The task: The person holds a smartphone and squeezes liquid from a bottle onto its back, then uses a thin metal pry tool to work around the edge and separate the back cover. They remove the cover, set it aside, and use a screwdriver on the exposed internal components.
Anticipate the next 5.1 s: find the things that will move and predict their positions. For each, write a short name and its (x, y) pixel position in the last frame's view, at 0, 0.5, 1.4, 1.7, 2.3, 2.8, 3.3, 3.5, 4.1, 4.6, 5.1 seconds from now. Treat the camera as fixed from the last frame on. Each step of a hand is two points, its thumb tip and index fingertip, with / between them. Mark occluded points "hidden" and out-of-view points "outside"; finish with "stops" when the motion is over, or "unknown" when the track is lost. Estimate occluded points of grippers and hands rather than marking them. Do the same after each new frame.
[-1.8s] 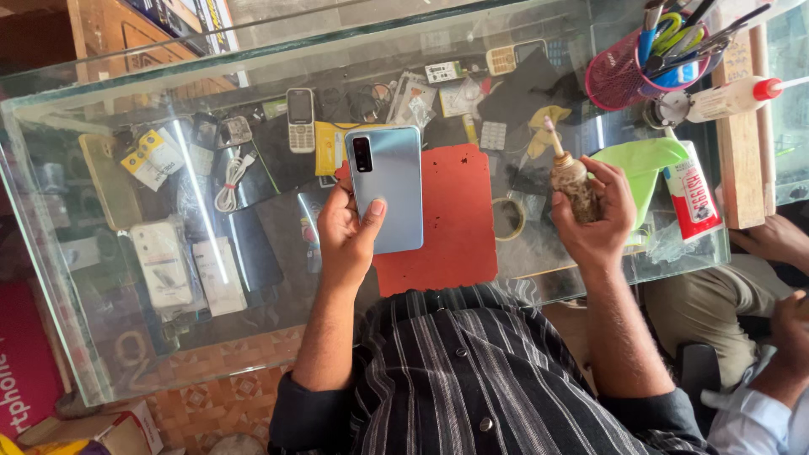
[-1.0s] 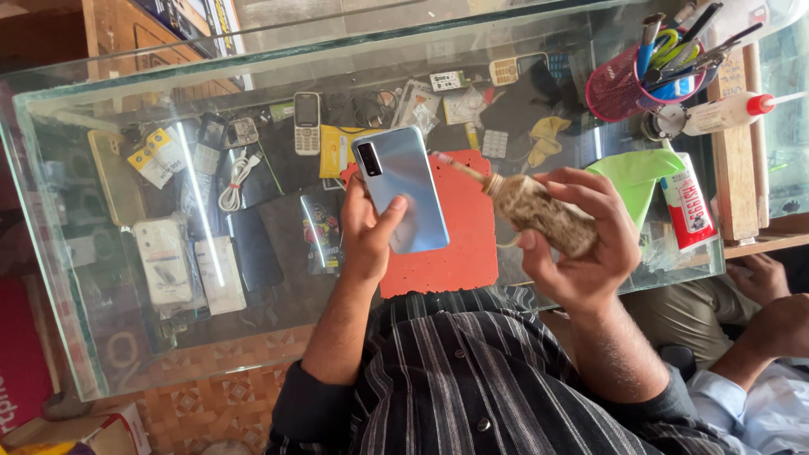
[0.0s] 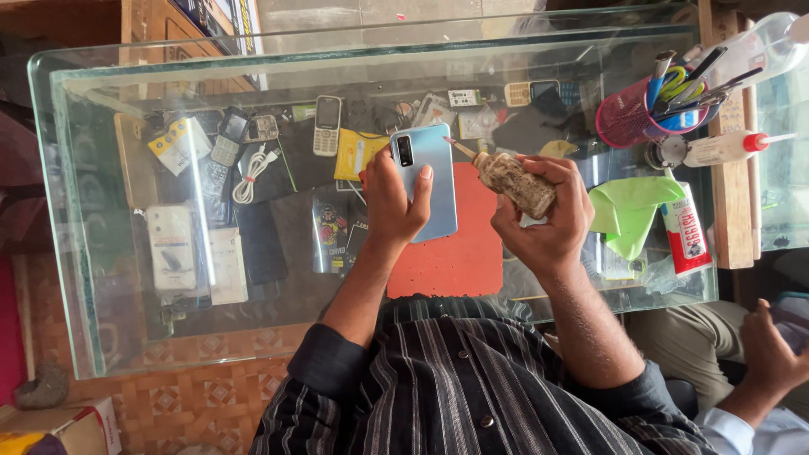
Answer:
light blue smartphone: (426, 183) (440, 174) (435, 172) (432, 172) (428, 171) (425, 169) (439, 175) (439, 175) (436, 172) (431, 170) (422, 168)
grimy brown squeeze bottle: (514, 185) (522, 185) (509, 184) (532, 181) (520, 217) (517, 250) (502, 225) (489, 213) (475, 237) (467, 261) (483, 270)
left hand: (427, 171)/(401, 142) (440, 159)/(413, 132) (436, 169)/(416, 138) (434, 167)/(413, 141) (431, 165)/(408, 135) (428, 161)/(407, 132) (385, 180)/(424, 138) (389, 183)/(425, 138) (381, 179)/(421, 137) (374, 172)/(415, 131) (368, 158)/(406, 131)
right hand: (506, 193)/(530, 165) (512, 194)/(542, 167) (493, 189)/(528, 164) (518, 187)/(552, 161) (509, 225)/(535, 199) (505, 255)/(527, 232) (487, 232)/(521, 213) (478, 218)/(509, 198) (467, 245)/(488, 225) (461, 270)/(477, 247) (477, 278)/(493, 255)

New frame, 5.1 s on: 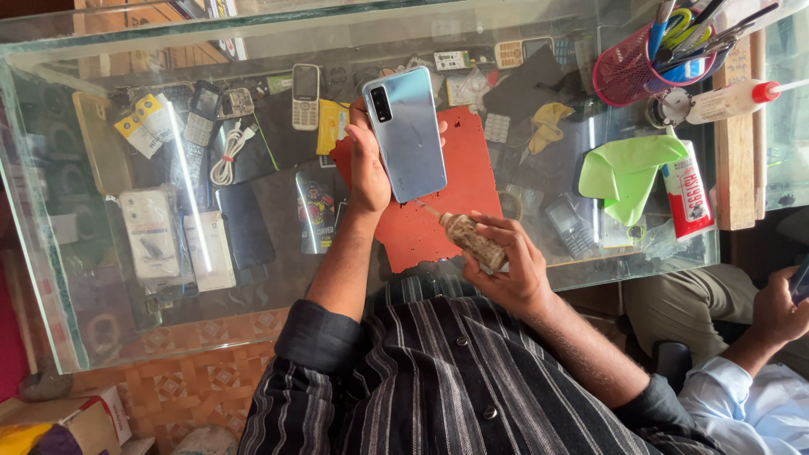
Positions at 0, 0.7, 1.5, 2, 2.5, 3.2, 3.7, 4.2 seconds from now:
light blue smartphone: (406, 135) (407, 136) (410, 135) (410, 136) (409, 139) (423, 167) (430, 171) (432, 169)
grimy brown squeeze bottle: (475, 243) (502, 231) (743, 142) hidden hidden (728, 137) stops
thin metal pry tool: hidden hidden hidden hidden hidden (571, 191) (567, 214) (561, 217)
left hand: (346, 127)/(388, 96) (348, 127)/(384, 89) (356, 128)/(388, 102) (359, 127)/(390, 105) (376, 129)/(386, 103) (431, 152)/(417, 136) (440, 163)/(431, 147) (445, 159)/(436, 144)
right hand: (470, 252)/(485, 226) (497, 240)/(519, 220) (722, 143)/(778, 128) (758, 104)/(787, 88) outside (509, 167)/(517, 162) (489, 168)/(504, 173) (487, 167)/(502, 174)

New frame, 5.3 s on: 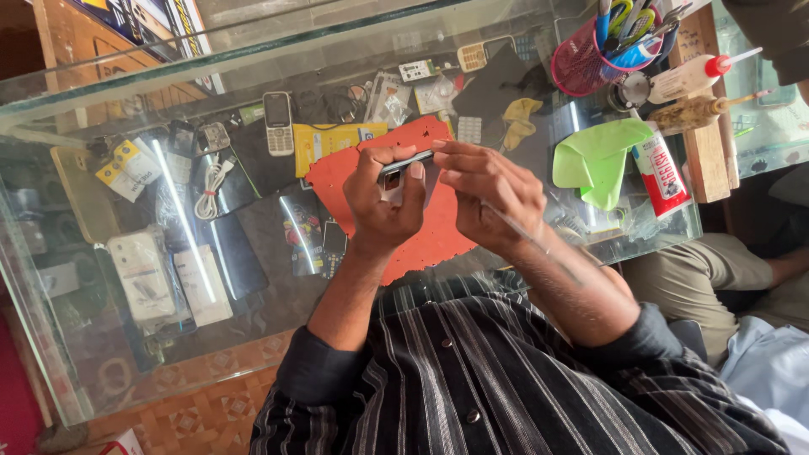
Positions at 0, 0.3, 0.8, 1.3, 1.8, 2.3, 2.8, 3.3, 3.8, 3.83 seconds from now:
light blue smartphone: (408, 176) (411, 181) (413, 181) (413, 171) (417, 160) (423, 159) (414, 168) stops
thin metal pry tool: (512, 224) (501, 138) (507, 129) (508, 83) (506, 72) (510, 79) (499, 93) (516, 104) (507, 98) (514, 101)
left hand: (415, 162)/(406, 153) (416, 166)/(407, 158) (419, 166)/(410, 160) (415, 159)/(404, 146) (440, 158)/(427, 133) (444, 154)/(427, 140) (435, 158)/(418, 145) (448, 165)/(422, 140) (441, 158)/(424, 141) (443, 159)/(424, 142)
right hand: (450, 161)/(451, 168) (456, 150)/(465, 149) (453, 152)/(466, 149) (446, 135)/(455, 124) (445, 126)/(453, 117) (442, 132)/(451, 125) (442, 142)/(446, 136) (447, 144)/(462, 140) (445, 140)/(454, 130) (447, 143)/(455, 133)

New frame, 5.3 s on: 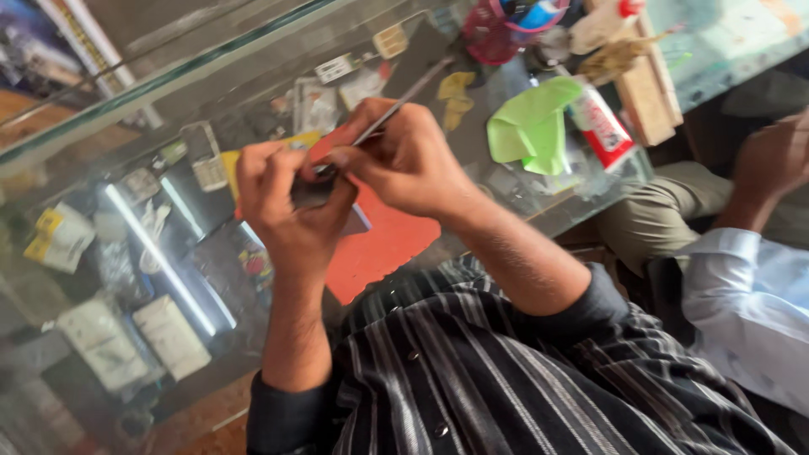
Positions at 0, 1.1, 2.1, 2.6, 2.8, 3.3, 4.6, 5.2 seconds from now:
light blue smartphone: (327, 196) (346, 235) (379, 264) (378, 271) (381, 276) (382, 279) stops
thin metal pry tool: (389, 114) (415, 126) (437, 170) (448, 167) (451, 167) (460, 182) (458, 210) (459, 213)
left hand: (342, 170)/(309, 173) (346, 189)/(315, 182) (367, 206)/(361, 208) (367, 216)/(368, 218) (372, 226)/(372, 225) (373, 231)/(372, 234) (378, 231)/(361, 242) (379, 235)/(361, 243)
right hand: (342, 157)/(346, 150) (382, 150)/(367, 164) (433, 167)/(440, 166) (397, 206)/(403, 198) (403, 209)/(410, 204) (402, 221)/(409, 216) (405, 230)/(410, 229) (403, 234)/(410, 234)

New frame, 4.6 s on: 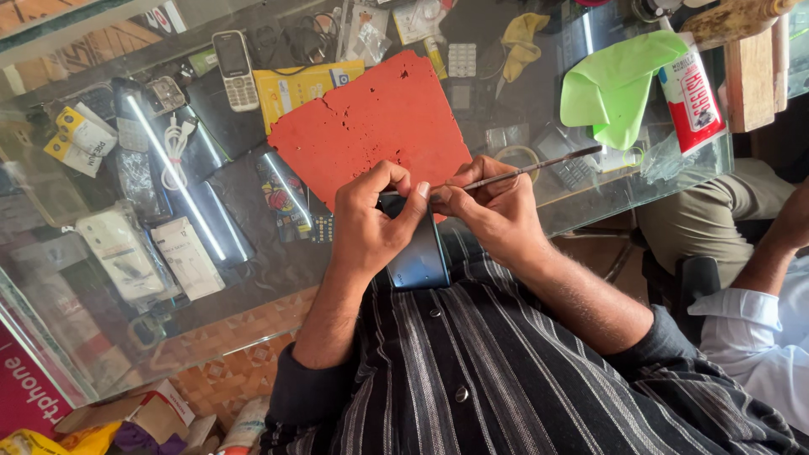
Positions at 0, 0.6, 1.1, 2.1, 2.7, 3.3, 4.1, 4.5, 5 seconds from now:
light blue smartphone: (412, 240) (414, 241) (414, 240) (354, 161) (355, 160) (359, 150) (376, 175) (412, 238) (415, 227)
thin metal pry tool: (516, 173) (515, 178) (510, 186) (470, 143) (486, 136) (460, 105) (475, 83) (490, 152) (536, 176)
left hand: (424, 184)/(402, 193) (424, 188)/(402, 194) (418, 191)/(400, 195) (363, 155)/(335, 164) (364, 160)/(341, 169) (382, 164)/(362, 157) (363, 103)/(339, 111) (410, 154)/(393, 163) (431, 141)/(413, 149)
right hand: (452, 187)/(456, 187) (448, 191)/(455, 192) (446, 199)/(451, 203) (403, 159)/(414, 156) (400, 154)/(412, 154) (405, 133)/(410, 125) (480, 70)/(485, 44) (513, 144)/(520, 131) (469, 294)/(439, 160)

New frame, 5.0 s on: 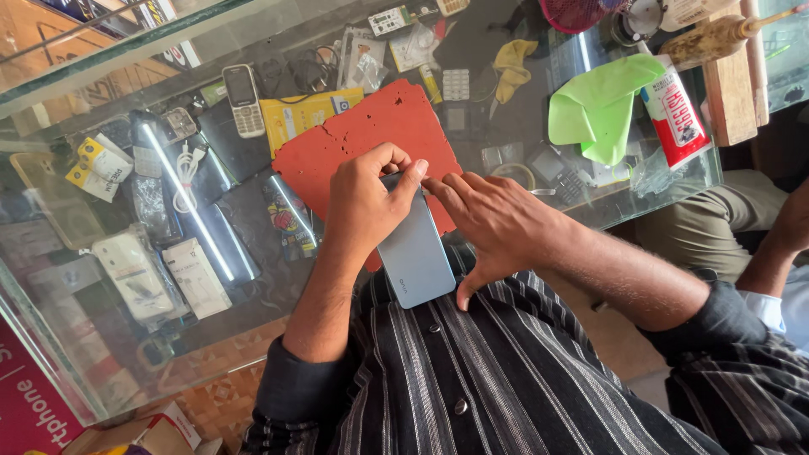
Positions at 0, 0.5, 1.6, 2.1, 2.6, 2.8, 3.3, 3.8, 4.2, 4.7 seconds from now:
light blue smartphone: (411, 243) (412, 230) (406, 234) (402, 232) (394, 222) (389, 188) (374, 172) stops
thin metal pry tool: (525, 192) (535, 183) hidden hidden hidden (540, 169) (519, 164) (508, 168) (516, 168) (526, 169)
left hand: (424, 161)/(407, 169) (425, 147)/(407, 154) (418, 143)/(403, 155) (412, 141)/(397, 155) (402, 133)/(388, 143) (398, 102)/(379, 110) (389, 130)/(367, 113) (387, 135)/(390, 109) stops
right hand: (465, 307)/(432, 179) (457, 295)/(439, 166) (452, 301)/(446, 176) (449, 302)/(441, 180) (445, 293)/(436, 174) (417, 253)/(433, 145) (421, 231)/(406, 131) (421, 237)/(406, 132) (420, 238)/(407, 136) (415, 234)/(411, 137)

